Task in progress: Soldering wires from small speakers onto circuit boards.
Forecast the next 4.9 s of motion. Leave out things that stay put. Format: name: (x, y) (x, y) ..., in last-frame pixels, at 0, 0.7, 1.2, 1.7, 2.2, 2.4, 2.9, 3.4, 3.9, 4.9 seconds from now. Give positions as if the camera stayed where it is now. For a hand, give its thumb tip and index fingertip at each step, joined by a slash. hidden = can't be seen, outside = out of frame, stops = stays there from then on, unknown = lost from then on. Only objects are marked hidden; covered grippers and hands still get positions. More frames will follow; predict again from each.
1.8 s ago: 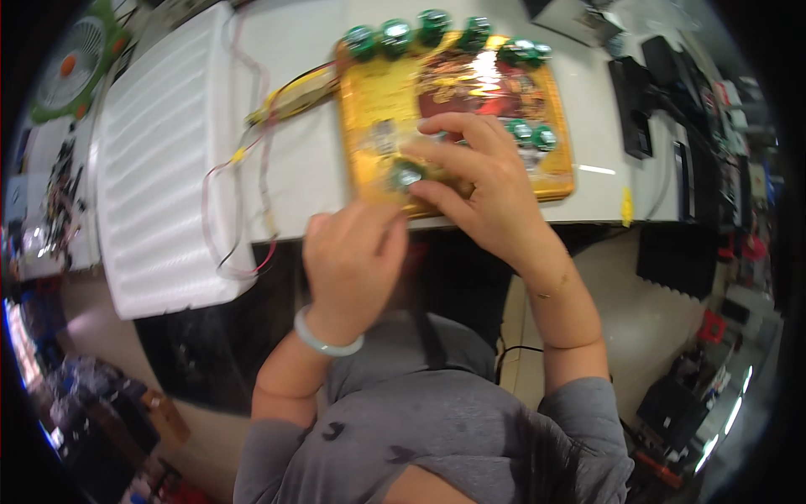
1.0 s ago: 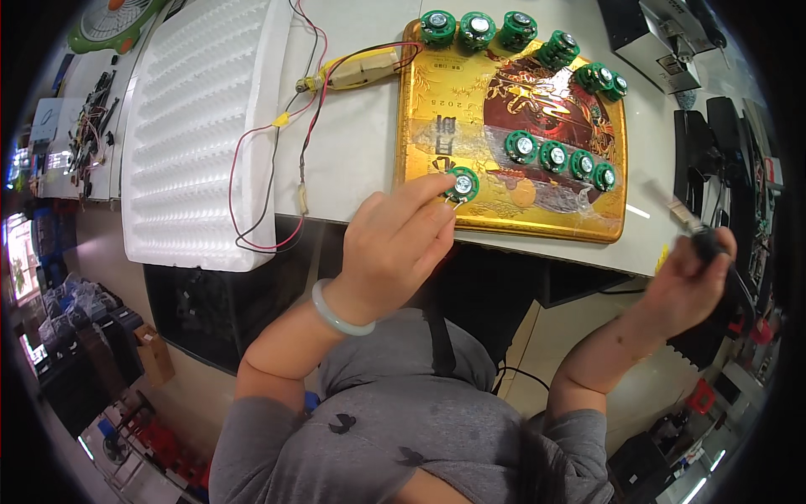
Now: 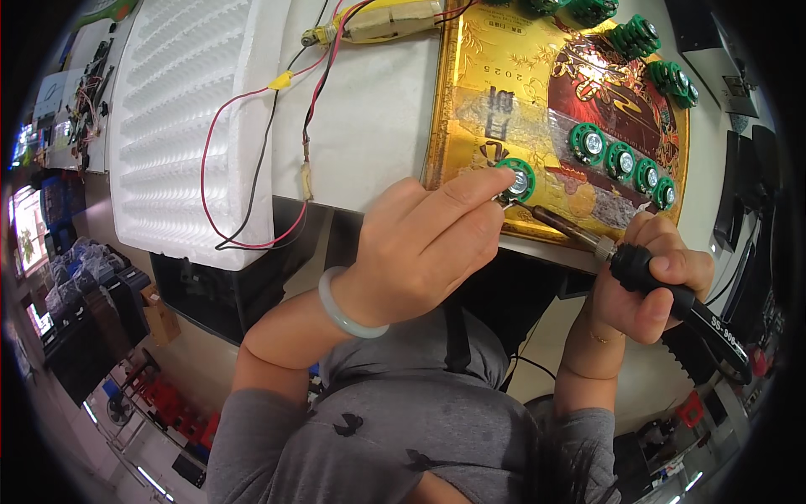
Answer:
black soldering iron: (642, 273) (637, 271) (635, 273) (634, 274) (634, 275) (644, 281) (633, 286) (621, 278) stops
small circuit board with wires: (502, 204) (502, 206) (501, 205) (499, 206) (501, 209) (497, 212) (479, 236) (447, 255) (454, 247) (462, 234)
left hand: (472, 217)/(486, 213) (476, 220)/(484, 212) (467, 221)/(481, 216) (465, 221)/(479, 218) (469, 224)/(480, 220) (467, 225)/(478, 221) (467, 250)/(470, 242) (454, 238)/(458, 228) (454, 223)/(464, 225) (454, 212)/(468, 218)

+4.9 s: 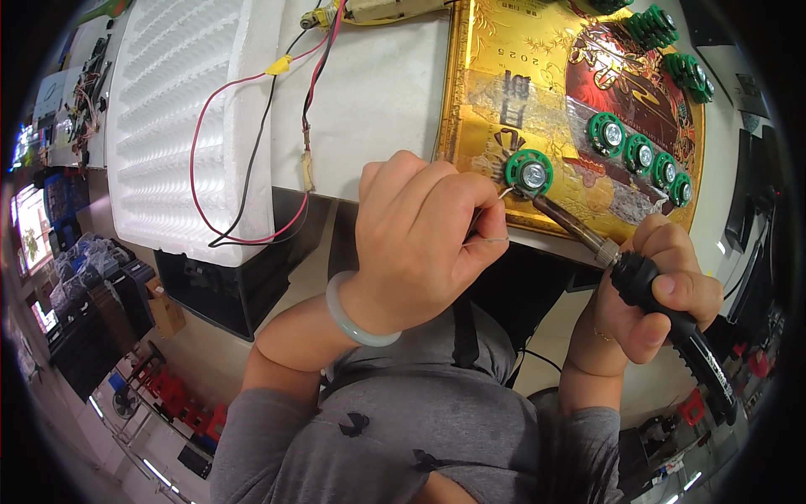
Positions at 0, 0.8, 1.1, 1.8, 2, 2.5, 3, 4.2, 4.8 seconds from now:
black soldering iron: (639, 280) (639, 280) (640, 280) (651, 286) (654, 288) (668, 286) (666, 278) (673, 252) (680, 231)
small circuit board with wires: (476, 227) (476, 225) (475, 226) (473, 222) (472, 223) (471, 222) (456, 241) stops
left hand: (466, 204)/(482, 210) (464, 197)/(484, 202) (463, 196)/(482, 200) (463, 196)/(482, 200) (463, 194)/(483, 201) (467, 194)/(482, 200) (430, 341)/(418, 335) (111, 22)/(112, 22) (65, 94)/(76, 71)

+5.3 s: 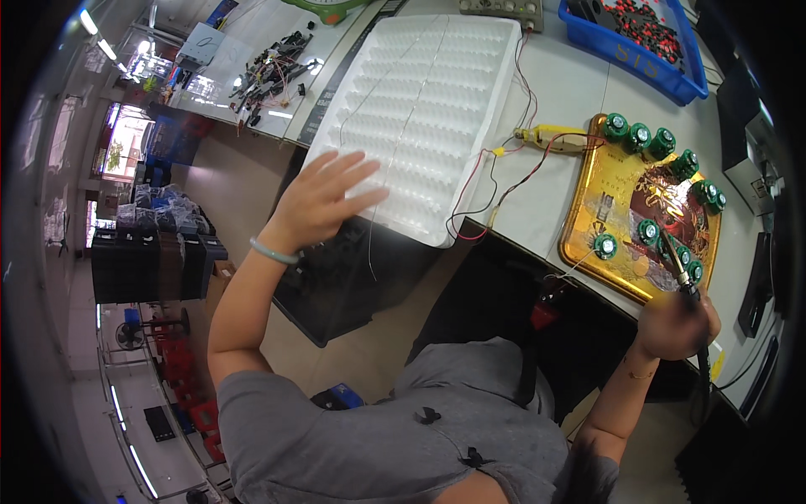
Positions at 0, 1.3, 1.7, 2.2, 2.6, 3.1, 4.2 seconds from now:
black soldering iron: (690, 296) (677, 317) (676, 313) (663, 304) stops
thin solder wire strand: (388, 157) (457, 128) (475, 118) (484, 108) (483, 115) (482, 116) (490, 122)
left hand: (350, 200)/(381, 192) (549, 242)/(557, 232) (566, 263)/(579, 253) (580, 260)/(586, 258) stops
right hand: (699, 325)/(703, 302) (688, 339)/(690, 319) (687, 334)/(688, 313) (672, 320)/(674, 303) stops

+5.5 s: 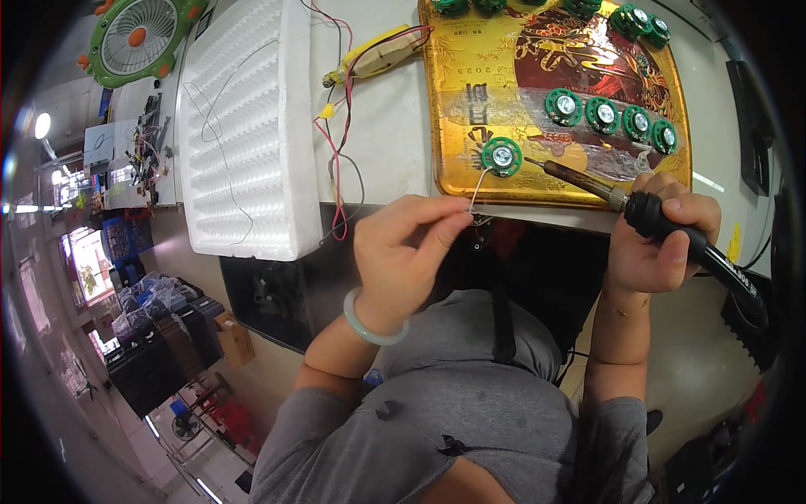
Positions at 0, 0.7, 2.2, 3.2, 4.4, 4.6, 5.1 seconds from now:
black soldering iron: (650, 215) (628, 221) (628, 225) hidden hidden hidden hidden
small circuit board with wires: (479, 229) (462, 224) (467, 223) (457, 214) (487, 229) (498, 226) (487, 219)
yellow taped test probe with leads: (379, 54) (379, 54) (379, 54) (379, 54) (379, 54) (371, 59) (397, 377)
left hand: (466, 229)/(463, 210) (488, 204)/(478, 204) (486, 199)/(480, 202) (480, 200)/(469, 181) (495, 263)/(477, 239) (512, 262)/(496, 239) (494, 252)/(491, 239)
right hand: (678, 242)/(673, 202) (649, 250)/(650, 214) (654, 256)/(654, 216) unknown

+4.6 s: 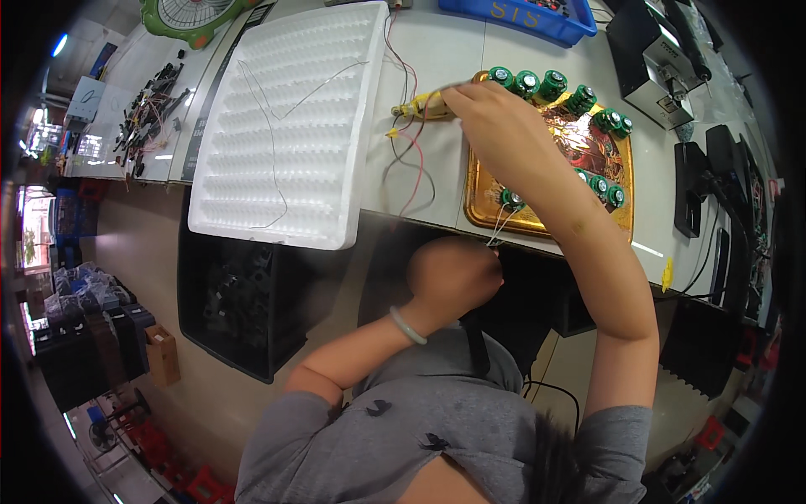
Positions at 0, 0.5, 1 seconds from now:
yellow taped test probe with leads: (431, 106) (437, 353) (522, 315)
left hand: (497, 284)/(490, 263) (484, 275)/(482, 265) (493, 292)/(496, 291)
right hand: (467, 117)/(454, 102) (473, 338)/(460, 322) (511, 332)/(522, 304)

